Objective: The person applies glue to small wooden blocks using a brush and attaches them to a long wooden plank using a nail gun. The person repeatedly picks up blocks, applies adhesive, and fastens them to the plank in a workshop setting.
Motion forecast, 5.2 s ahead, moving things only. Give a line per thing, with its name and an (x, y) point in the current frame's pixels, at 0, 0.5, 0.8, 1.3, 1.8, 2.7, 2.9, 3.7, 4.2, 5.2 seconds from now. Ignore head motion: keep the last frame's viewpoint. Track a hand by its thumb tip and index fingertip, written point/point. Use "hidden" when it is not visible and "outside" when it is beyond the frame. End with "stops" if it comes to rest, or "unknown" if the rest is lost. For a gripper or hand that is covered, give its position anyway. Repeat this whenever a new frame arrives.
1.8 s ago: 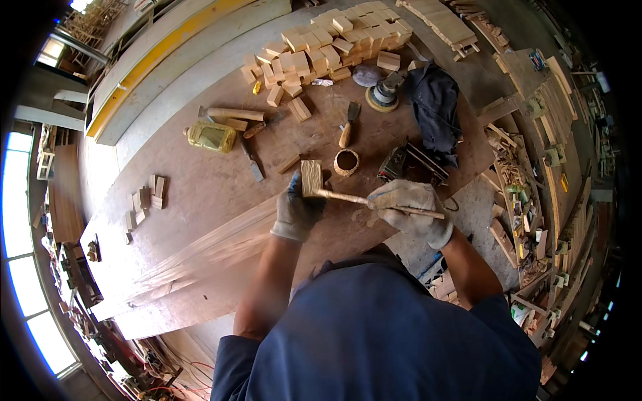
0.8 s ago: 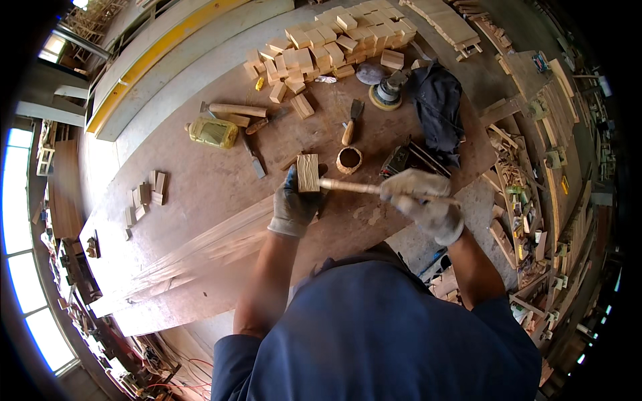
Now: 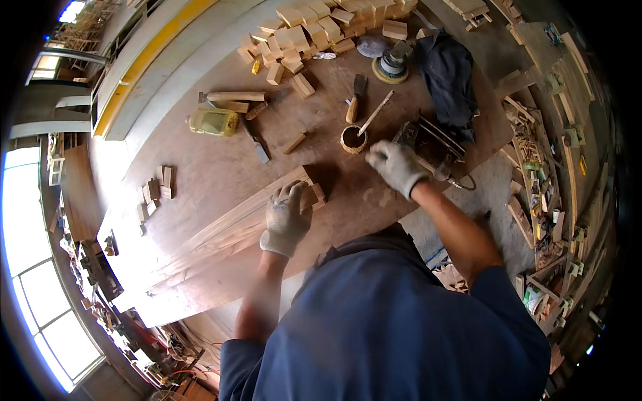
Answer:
left hand: (307, 204)/(305, 183) (310, 205)/(310, 183) (312, 203)/(312, 183) (320, 203)/(316, 188) (321, 199)/(318, 188) stops
right hand: (370, 159)/(375, 155) (374, 198)/(381, 194) (375, 196)/(382, 193) (332, 197)/(337, 193) (324, 194)/(332, 191) (328, 194)/(333, 192) (325, 196)/(333, 194) (328, 193)/(335, 192) (321, 197)/(333, 195) (321, 197)/(332, 192)

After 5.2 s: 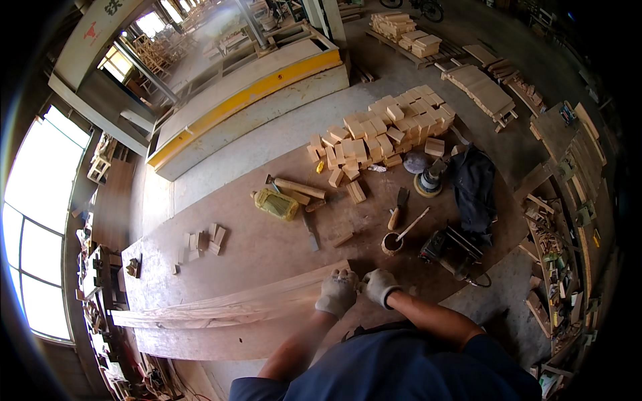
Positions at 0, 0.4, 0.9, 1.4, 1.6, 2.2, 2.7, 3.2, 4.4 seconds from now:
pneumatic nail gun: (446, 252) (446, 252) (443, 248) (442, 248) (439, 256) (405, 262) (397, 267) stops
right hand: (356, 287)/(365, 285) (362, 287)/(369, 286) (437, 270)/(443, 259) (444, 268)/(448, 245) (445, 269)/(447, 255) (402, 284)/(400, 279) (397, 287)/(395, 284) stops

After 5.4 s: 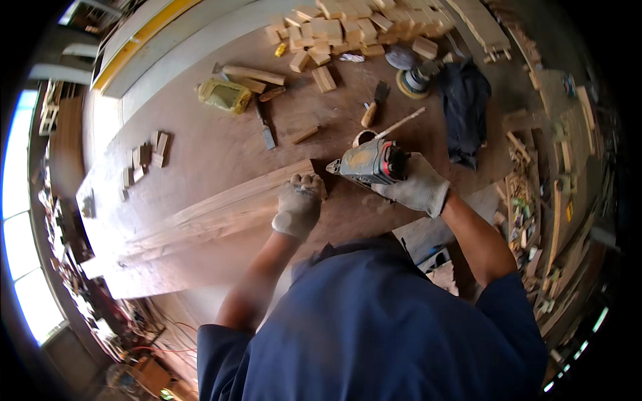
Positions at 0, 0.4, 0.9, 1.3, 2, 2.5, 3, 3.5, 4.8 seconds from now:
pneumatic nail gun: (371, 162) (315, 151) (279, 167) (263, 182) (251, 193) (255, 180) (403, 182) (406, 173) (413, 180)
long wooden plank: (201, 226) (201, 226) (201, 226) (201, 226) (201, 226) (201, 226) (201, 226) (201, 226) (178, 227)
left hand: (315, 195)/(316, 182) (338, 181)/(331, 175) (346, 171)/(343, 164) (346, 179)/(343, 167) (346, 173)/(336, 156) (341, 177)/(341, 172) (309, 200)/(308, 178) (304, 202)/(303, 180) (311, 192)/(307, 184)
right hand: (377, 185)/(371, 172) (334, 175)/(324, 161) (305, 179)/(308, 164) (292, 183)/(299, 165) (282, 188)/(290, 175) (289, 185)/(299, 167) (410, 201)/(417, 190) (411, 194)/(420, 169) (319, 200)/(319, 175)

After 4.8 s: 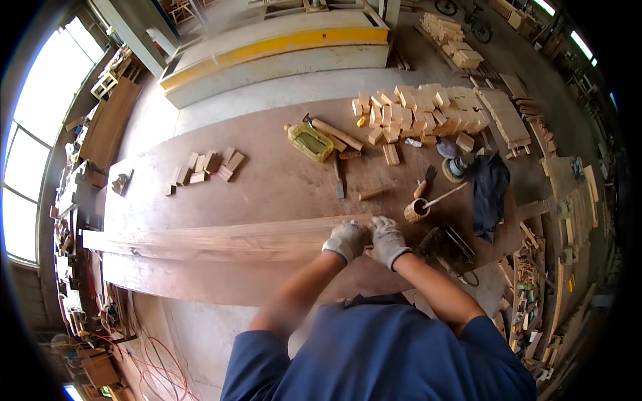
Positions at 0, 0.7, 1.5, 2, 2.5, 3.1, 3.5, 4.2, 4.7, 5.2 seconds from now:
small wooden block: hidden hidden hidden (362, 233) (363, 233) (381, 256) (383, 250) (386, 235) (339, 205) (336, 205)
long wooden plank: (216, 244) (196, 248) (191, 254) (208, 253) (191, 245) (174, 255) (182, 258) (211, 248) (209, 216) (198, 218)
left hand: (361, 243)/(358, 236) (373, 235)/(371, 235) (370, 232)/(366, 228) (341, 286)/(329, 271) (304, 277)/(294, 268) (226, 256)/(237, 260) (231, 257)/(240, 256) (223, 236)/(228, 240) (241, 255)/(247, 260) (251, 268)/(253, 275)
right hand: (366, 251)/(371, 230) (364, 244)/(367, 232) (368, 243)/(368, 227) (364, 240)/(366, 222) (369, 242)/(370, 224) (388, 265)/(390, 253) (391, 273)/(396, 264) (394, 238)/(399, 229) (346, 216)/(351, 200) (347, 216)/(348, 207)

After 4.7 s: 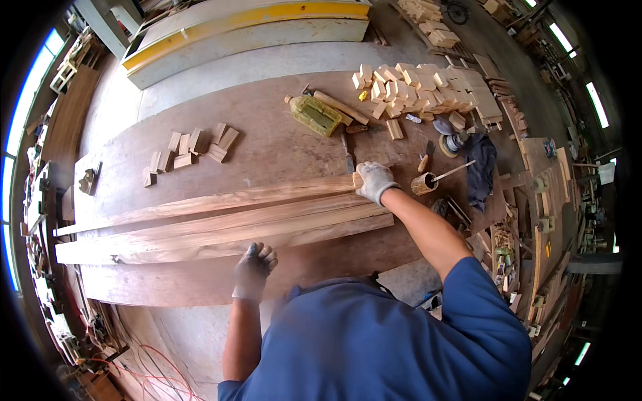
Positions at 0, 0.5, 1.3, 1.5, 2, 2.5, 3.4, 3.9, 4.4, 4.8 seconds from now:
small wooden block: (358, 180) (348, 179) (350, 165) (352, 161) (345, 159) (354, 168) stops
long wooden plank: (206, 204) (190, 209) (171, 200) (167, 197) (164, 195) (192, 198) stops
long wooden plank: (216, 247) (216, 247) (216, 247) (216, 247) (216, 247) (216, 247) (216, 283) (233, 269) (221, 262) (205, 275)
left hand: (250, 244)/(259, 249) (260, 256)/(263, 264) (272, 257)/(278, 257) (270, 271)/(275, 269) (305, 306)/(307, 301) (307, 304)/(311, 305) (309, 308)/(314, 306) (319, 299)/(322, 304) (306, 286)/(311, 287) (249, 266)/(258, 266)
right hand: (358, 191)/(361, 174) (354, 191)/(353, 181) (361, 172)/(360, 161) (358, 168)/(358, 157) (350, 162)/(346, 153) (350, 190)/(342, 171) (380, 214)/(384, 202) (376, 234)/(379, 212) (372, 238)/(371, 222) (419, 246)/(416, 230)

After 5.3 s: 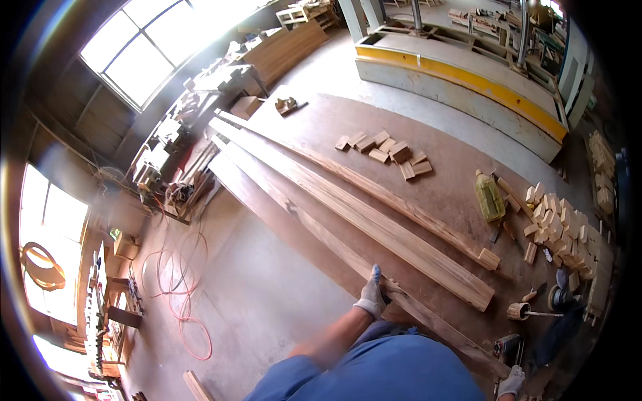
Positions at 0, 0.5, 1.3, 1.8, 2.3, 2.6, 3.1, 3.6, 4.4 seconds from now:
long wooden plank: (336, 246) (347, 232) (348, 211) (372, 218) stops
small wooden block: (422, 167) (422, 167) (422, 167) (422, 167) (422, 167) (422, 167) (422, 167) (422, 167) (450, 186)
left hand: (378, 264)/(387, 271) (387, 251)/(395, 258) (383, 236)/(384, 246) (413, 278)/(410, 286) (464, 290)/(463, 283) (483, 298)/(482, 289) (448, 230)/(443, 221) (419, 181)/(410, 161) (445, 204)/(447, 181)
right hand: (500, 377)/(510, 369) (500, 372)/(510, 364) (480, 329)/(489, 318) (473, 309)/(484, 295) (459, 345)/(476, 335) (448, 353)/(472, 338) (446, 360)/(472, 342) (445, 365)/(473, 348) (446, 359)/(471, 344)

